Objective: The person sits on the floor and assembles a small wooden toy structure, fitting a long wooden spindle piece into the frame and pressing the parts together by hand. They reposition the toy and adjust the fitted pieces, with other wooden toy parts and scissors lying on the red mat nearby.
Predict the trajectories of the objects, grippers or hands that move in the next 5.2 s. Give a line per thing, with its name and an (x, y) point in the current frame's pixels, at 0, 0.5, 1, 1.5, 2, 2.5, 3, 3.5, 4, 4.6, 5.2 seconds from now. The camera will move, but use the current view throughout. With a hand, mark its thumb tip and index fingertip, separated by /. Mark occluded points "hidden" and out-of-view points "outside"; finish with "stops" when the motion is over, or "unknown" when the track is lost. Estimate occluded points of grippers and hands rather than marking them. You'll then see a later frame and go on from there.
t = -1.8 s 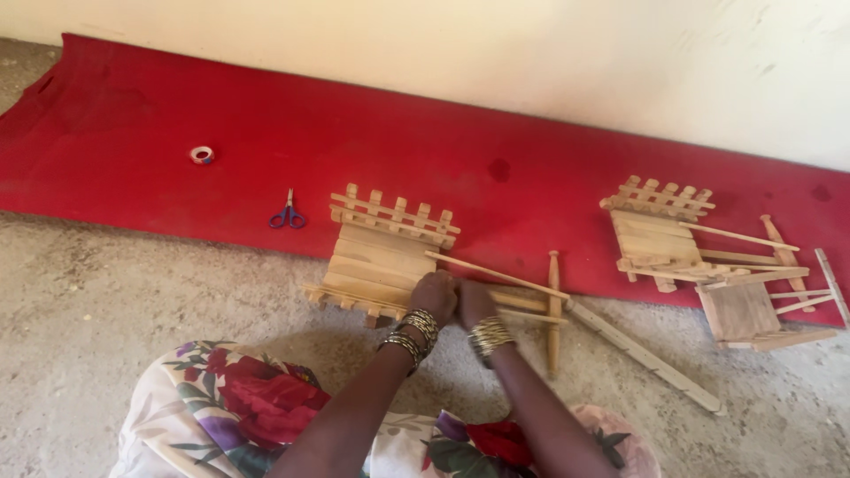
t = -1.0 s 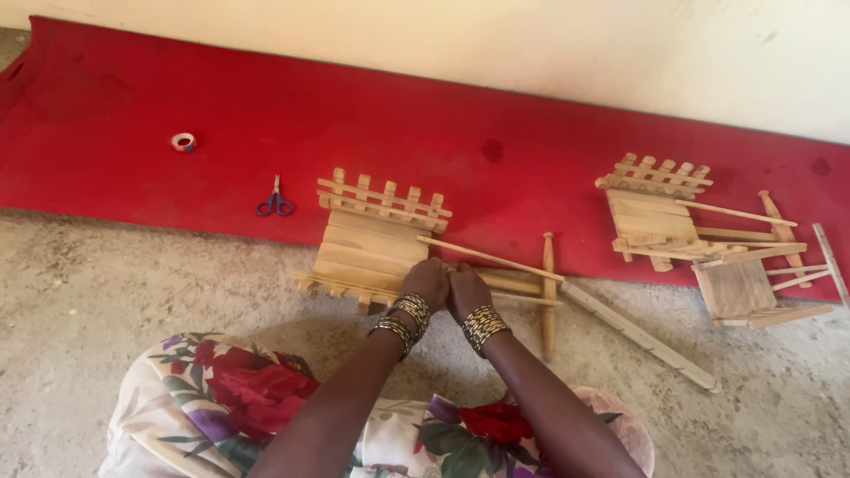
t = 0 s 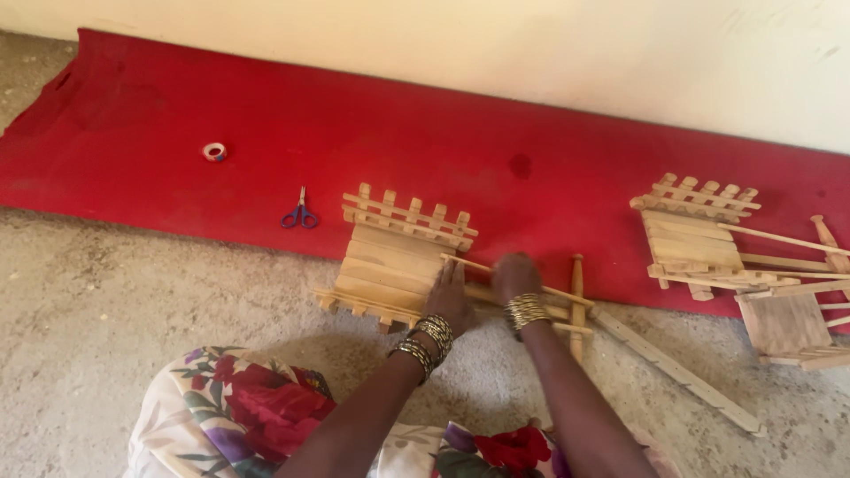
left hand: (475, 310)/(456, 261) (468, 300)/(460, 261) (466, 270)/(471, 267) (442, 280)/(433, 271) (383, 242)/(382, 240) (432, 256)/(431, 255) (427, 277)/(425, 262) (360, 223)/(359, 220) (446, 247)/(454, 243) (455, 284)/(450, 280) (359, 250)/(358, 250)
right hand: (496, 261)/(501, 268) (539, 272)/(544, 278) (476, 267)/(472, 263) (446, 283)/(437, 276) (439, 294)/(442, 292) (441, 293)/(446, 292) (438, 292)/(443, 291) (437, 294)/(443, 292) (442, 294)/(446, 291) (451, 290)/(456, 286) (451, 288)/(453, 284)

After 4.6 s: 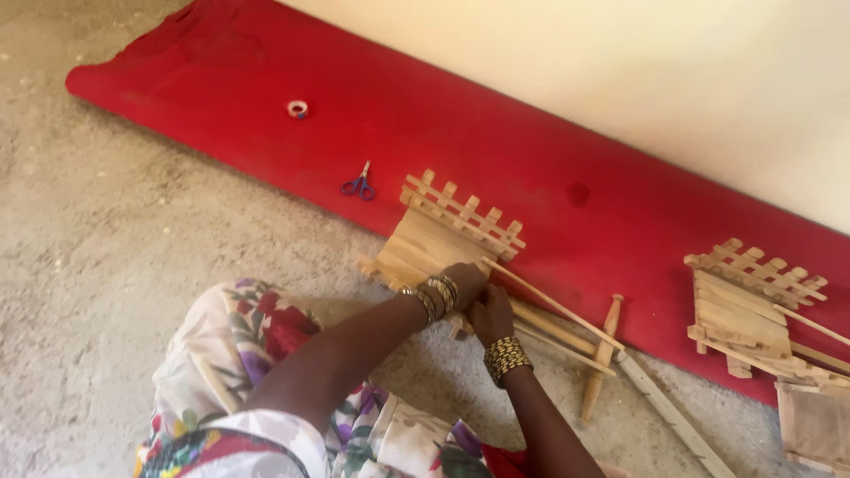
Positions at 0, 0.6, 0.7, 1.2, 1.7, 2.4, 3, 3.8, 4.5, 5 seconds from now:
left hand: (481, 294)/(476, 289) (397, 236)/(396, 236) (408, 248)/(407, 247) (459, 293)/(450, 284) (464, 286)/(462, 280) (460, 329)/(472, 317) (469, 307)/(477, 304) (468, 328)/(480, 311) (451, 337)/(478, 289) (455, 338)/(480, 267)
right hand: (474, 299)/(480, 296) (474, 297)/(477, 294) (475, 296)/(477, 293) (463, 295)/(464, 290) (501, 289)/(506, 298) (522, 310)/(525, 318) (493, 316)/(492, 316) (479, 308)/(483, 308) (492, 290)/(492, 295) (583, 297)/(586, 314)

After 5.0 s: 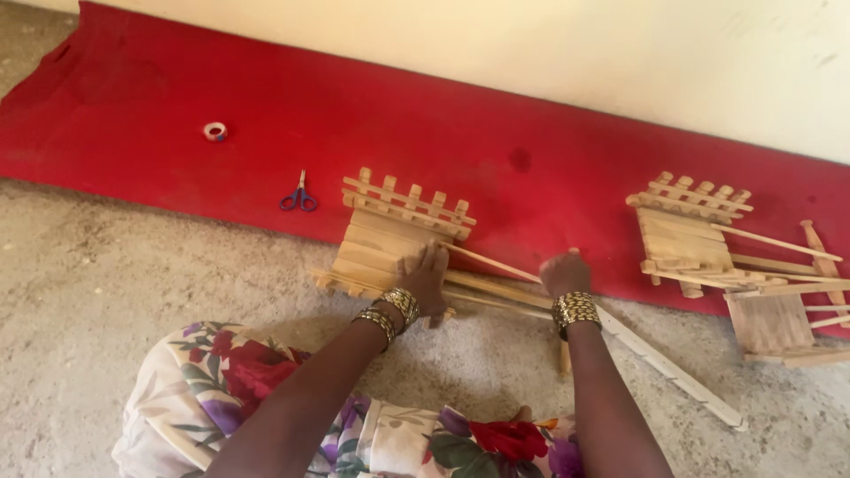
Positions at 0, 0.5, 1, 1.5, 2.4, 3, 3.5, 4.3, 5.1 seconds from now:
wooden toy cart with slatted rails and long shafts: (400, 255) (403, 255) (403, 255) (404, 254) (415, 248) (423, 246) (431, 250) (425, 252) (410, 251)
left hand: (434, 324)/(444, 250) (464, 313)/(452, 249) (450, 307)/(447, 243) (455, 310)/(448, 245) (412, 277)/(398, 279) (393, 285)/(390, 263) (373, 274)/(379, 254) (401, 298)/(400, 290) (425, 311)/(422, 289)
right hand: (546, 255)/(553, 271) (455, 248)/(455, 252) (558, 276)/(573, 281) (498, 259)/(500, 268) (438, 276)/(433, 274) (408, 271)/(402, 267) (412, 276)/(407, 273) (467, 292)/(463, 292) (444, 292)/(441, 289)

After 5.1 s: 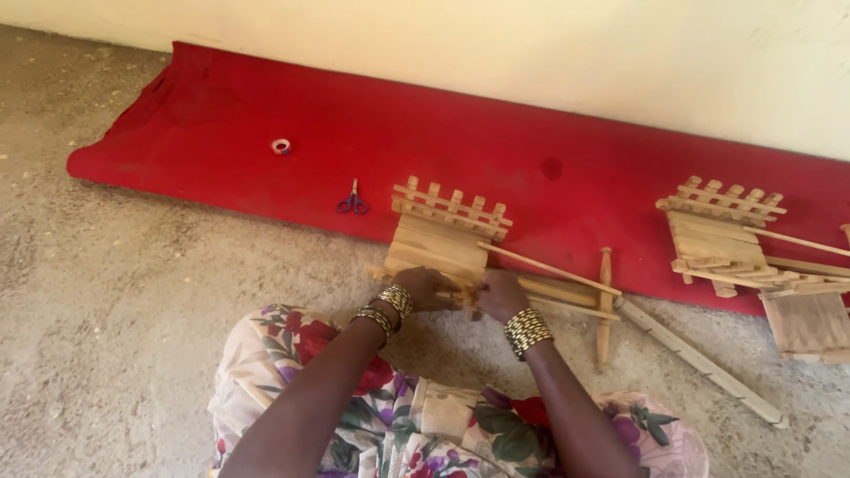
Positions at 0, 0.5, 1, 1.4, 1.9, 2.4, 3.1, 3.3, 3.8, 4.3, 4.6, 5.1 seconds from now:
left hand: (460, 311)/(457, 291) (457, 305)/(454, 285) (476, 304)/(479, 295) (477, 294)/(476, 287) (489, 296)/(476, 301) (471, 287)/(466, 284) (478, 293)/(477, 287) (477, 291)/(476, 287) (473, 292)/(473, 287) (472, 291)/(473, 287) (470, 290)/(471, 289) (463, 287)/(464, 291)
right hand: (478, 294)/(475, 292) (491, 295)/(486, 297) (487, 298)/(483, 296) (513, 291)/(510, 291) (480, 287)/(488, 290) (481, 291)/(482, 288) (529, 299)/(533, 298) (500, 291)/(502, 291) (493, 292)/(497, 293) (519, 298)/(522, 301) (496, 292)/(497, 294) (586, 298)/(586, 299)

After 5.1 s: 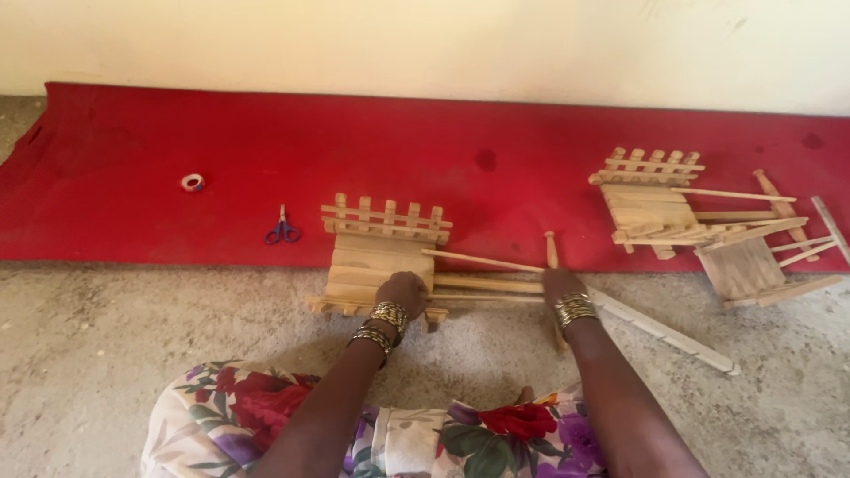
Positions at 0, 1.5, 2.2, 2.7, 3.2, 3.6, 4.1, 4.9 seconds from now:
left hand: (422, 293)/(425, 296) (446, 310)/(446, 292) (447, 308)/(451, 285) (447, 309)/(449, 280) (445, 308)/(451, 278) (451, 301)/(432, 251) (449, 309)/(436, 256) (455, 312)/(435, 257)
right hand: (544, 280)/(545, 280) (484, 275)/(486, 280) (463, 285)/(461, 283) (526, 274)/(526, 272) (463, 281)/(466, 282) (501, 261)/(501, 264) (453, 256)/(447, 257) (551, 260)/(559, 248)

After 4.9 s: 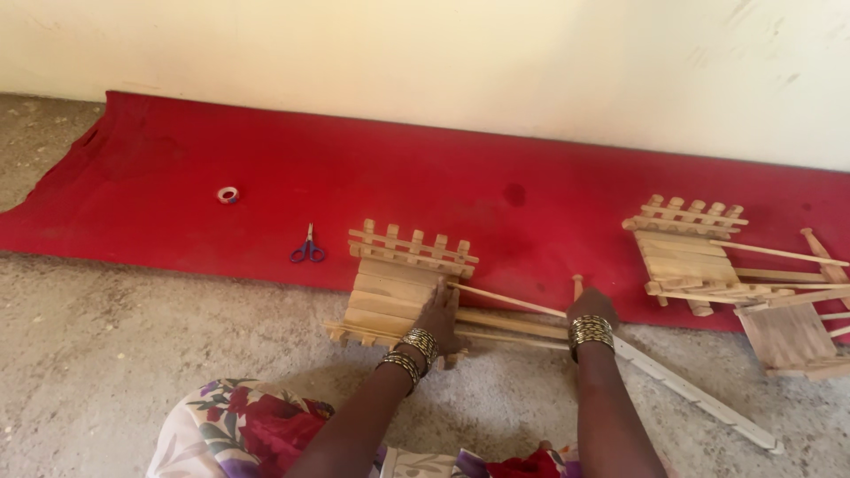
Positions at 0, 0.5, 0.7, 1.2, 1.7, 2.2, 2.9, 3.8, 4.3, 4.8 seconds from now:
left hand: (471, 345)/(455, 286) (472, 345)/(463, 282) (472, 348)/(464, 287) (506, 357)/(503, 304) (475, 359)/(470, 333) (470, 362)/(465, 335) (466, 364)/(473, 313) (477, 363)/(469, 305) (479, 363)/(472, 304) (467, 314)/(462, 275)
right hand: (575, 300)/(584, 289) (469, 282)/(465, 286) (475, 288)/(472, 291) (571, 305)/(580, 276) (498, 326)/(497, 327) (554, 317)/(554, 319) (543, 307)/(544, 312) (563, 313)/(567, 318) (485, 308)/(488, 314) (519, 290)/(519, 294)

